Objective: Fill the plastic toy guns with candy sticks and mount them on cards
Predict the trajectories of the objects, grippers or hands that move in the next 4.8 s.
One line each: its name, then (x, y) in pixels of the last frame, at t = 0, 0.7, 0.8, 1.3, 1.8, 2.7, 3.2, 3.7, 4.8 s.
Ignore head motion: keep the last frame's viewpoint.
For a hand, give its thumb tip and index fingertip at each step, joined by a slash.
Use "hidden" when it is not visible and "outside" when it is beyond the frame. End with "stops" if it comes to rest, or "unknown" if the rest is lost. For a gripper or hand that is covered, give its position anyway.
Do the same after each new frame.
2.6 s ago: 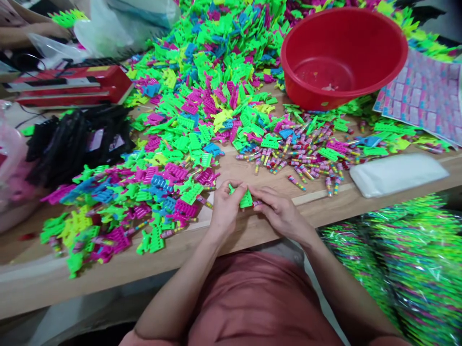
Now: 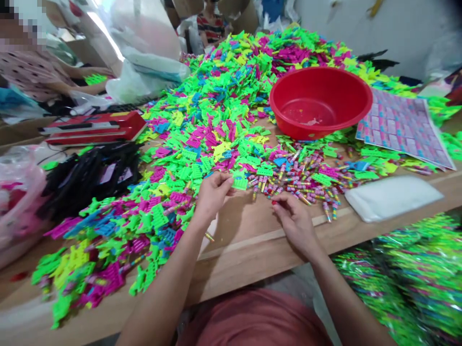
green plastic toy gun: (238, 181) (244, 205) (243, 206) (243, 207) (243, 212) (244, 219) (245, 222) (236, 222) hidden
striped candy stick: (275, 203) (260, 212) (259, 214) (257, 216) (259, 219) (259, 226) (259, 222) (256, 224) hidden
left hand: (236, 178)/(233, 182) (253, 201)/(245, 200) (252, 201)/(244, 200) (252, 202)/(243, 201) (251, 206)/(239, 203) (253, 214)/(242, 211) (255, 216)/(246, 216) (245, 217)/(237, 213) (235, 177)/(232, 171)
right hand: (276, 205)/(272, 202) (261, 216)/(253, 207) (260, 216)/(252, 208) (259, 219)/(251, 211) (259, 219)/(252, 219) (262, 227)/(244, 218) (259, 229)/(245, 211) (253, 226)/(245, 208) (271, 198)/(268, 190)

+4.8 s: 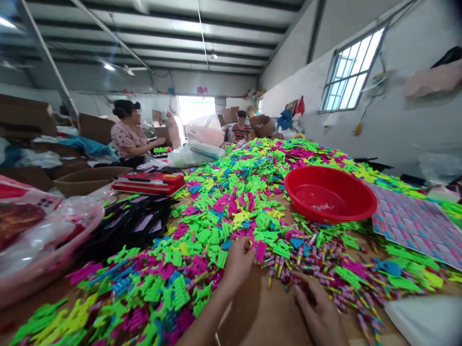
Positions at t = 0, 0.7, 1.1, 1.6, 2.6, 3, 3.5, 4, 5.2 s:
magenta plastic toy gun: (258, 250) (259, 287) (255, 288) (253, 295) (258, 297) (260, 302) (261, 312) (264, 321) hidden
striped candy stick: hidden hidden hidden (274, 310) (279, 314) (279, 319) (279, 328) (282, 332) hidden
left hand: (257, 251)/(254, 243) (261, 280)/(257, 282) (264, 290)/(254, 280) (266, 293)/(254, 292) (269, 289)/(256, 281) (271, 297)/(257, 289) (273, 306)/(261, 299) (274, 310)/(267, 309) (242, 250)/(236, 239)
right hand: (295, 288)/(290, 276) (274, 308)/(262, 302) (275, 311)/(264, 291) (273, 314)/(267, 304) (278, 321)/(271, 304) (279, 324)/(272, 315) (278, 332)/(265, 310) (280, 344)/(267, 296) (293, 277)/(284, 277)

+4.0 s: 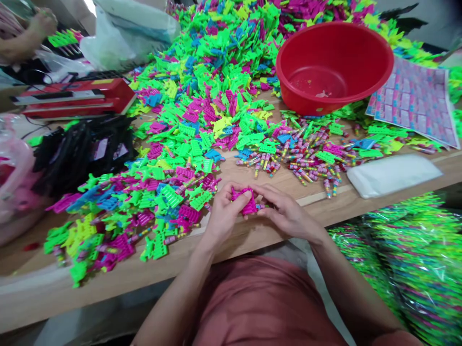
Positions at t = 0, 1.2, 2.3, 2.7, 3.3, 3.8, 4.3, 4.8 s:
green plastic toy gun: hidden hidden (253, 173) (236, 182) (236, 176) (240, 181) (240, 186) (239, 187)
striped candy stick: hidden hidden (266, 177) (263, 179) (258, 183) (257, 188) (257, 194) (255, 196)
left hand: (253, 192)/(247, 193) (215, 152)/(207, 144) (252, 181)/(253, 167) (244, 177)/(242, 177) (252, 180)/(240, 175) (251, 177)/(241, 176) (255, 180)/(243, 177) (249, 180)/(241, 180)
right hand: (258, 210)/(246, 185) (270, 169)/(263, 170) (256, 179)/(255, 172) (252, 193)/(242, 188) (258, 187)/(250, 181) (259, 191)/(249, 181) (259, 193)/(251, 189) (252, 199)/(241, 191)

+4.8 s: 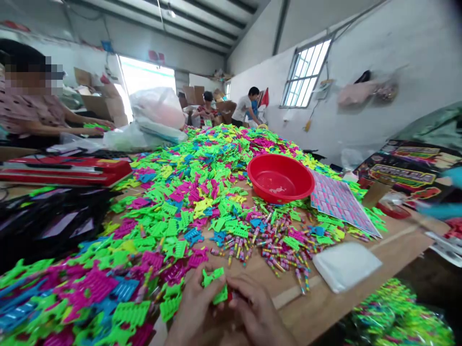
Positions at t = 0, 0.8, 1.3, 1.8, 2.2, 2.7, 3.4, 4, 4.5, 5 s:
green plastic toy gun: (215, 284) (208, 302) (204, 303) (209, 312) (151, 278) hidden hidden hidden hidden hidden
magenta plastic toy gun: (197, 258) (197, 258) (197, 258) (197, 258) (197, 258) (197, 258) (208, 251) (216, 273) (211, 277) (212, 278)
striped candy stick: (231, 297) (222, 309) (220, 310) (199, 289) (183, 272) hidden hidden hidden hidden hidden
striped candy stick: hidden hidden hidden hidden hidden hidden (232, 270) (231, 275) (230, 283) (228, 290)
left hand: (226, 274)/(218, 273) (224, 290)/(212, 292) unknown
right hand: (227, 303)/(216, 290) (223, 314)/(212, 292) (221, 319)/(209, 316) (223, 309)/(211, 308) (239, 286)/(231, 271) (225, 263)/(215, 259) (235, 272)/(223, 273) (233, 278)/(225, 268) (234, 287)/(223, 277) (231, 293)/(221, 284)

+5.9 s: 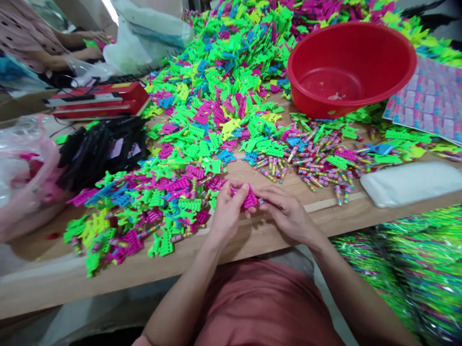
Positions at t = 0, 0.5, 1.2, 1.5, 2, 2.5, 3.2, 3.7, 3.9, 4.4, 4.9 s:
magenta plastic toy gun: (245, 197) (247, 202) (247, 205) (194, 182) hidden hidden hidden hidden hidden hidden hidden
blue plastic toy gun: (250, 158) (250, 158) (250, 158) (250, 158) (250, 158) (248, 165) (243, 180) (238, 181) (239, 181) (243, 186) (246, 190)
striped candy stick: (261, 202) (261, 202) (261, 203) (220, 179) hidden hidden hidden hidden hidden hidden hidden
striped candy stick: hidden hidden hidden hidden hidden (268, 182) (260, 184) (256, 190) (257, 191) (258, 194) (260, 196)
left hand: (252, 184)/(244, 188) (256, 191)/(247, 192) (259, 198)/(251, 199) (211, 179)/(199, 167) (239, 157)/(236, 159) unknown
right hand: (262, 205)/(249, 192) (261, 206)/(249, 201) (257, 207)/(247, 195) (263, 194)/(256, 176) (266, 178)/(260, 176) (268, 185)/(264, 184) (260, 187)/(254, 178) (258, 191)/(251, 183) (260, 192)/(252, 185) (263, 195)/(253, 193) (262, 200)/(249, 188)

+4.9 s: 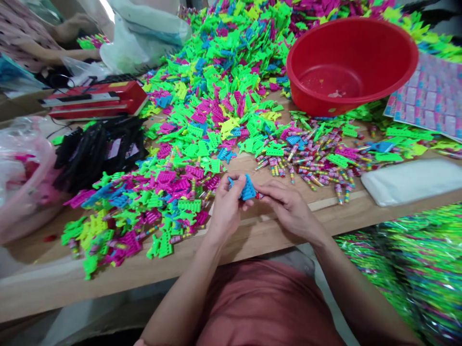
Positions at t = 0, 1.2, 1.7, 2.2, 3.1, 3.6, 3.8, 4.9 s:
blue plastic toy gun: (245, 189) (249, 200) (165, 174) hidden hidden hidden hidden hidden
green plastic toy gun: hidden hidden hidden hidden hidden (263, 178) (263, 184) (257, 192)
striped candy stick: (260, 196) (262, 198) (189, 175) hidden hidden hidden hidden hidden
striped candy stick: hidden hidden hidden hidden (267, 193) (276, 177) (278, 183) (273, 195)
left hand: (250, 175)/(241, 178) (257, 189)/(248, 192) (182, 172)/(160, 145) unknown
right hand: (263, 200)/(249, 188) (264, 200)/(249, 188) (285, 179)/(276, 170) (280, 185)/(272, 190) (269, 195)/(265, 196) (277, 183)/(271, 174) (276, 186)/(271, 181) (274, 200)/(264, 189)

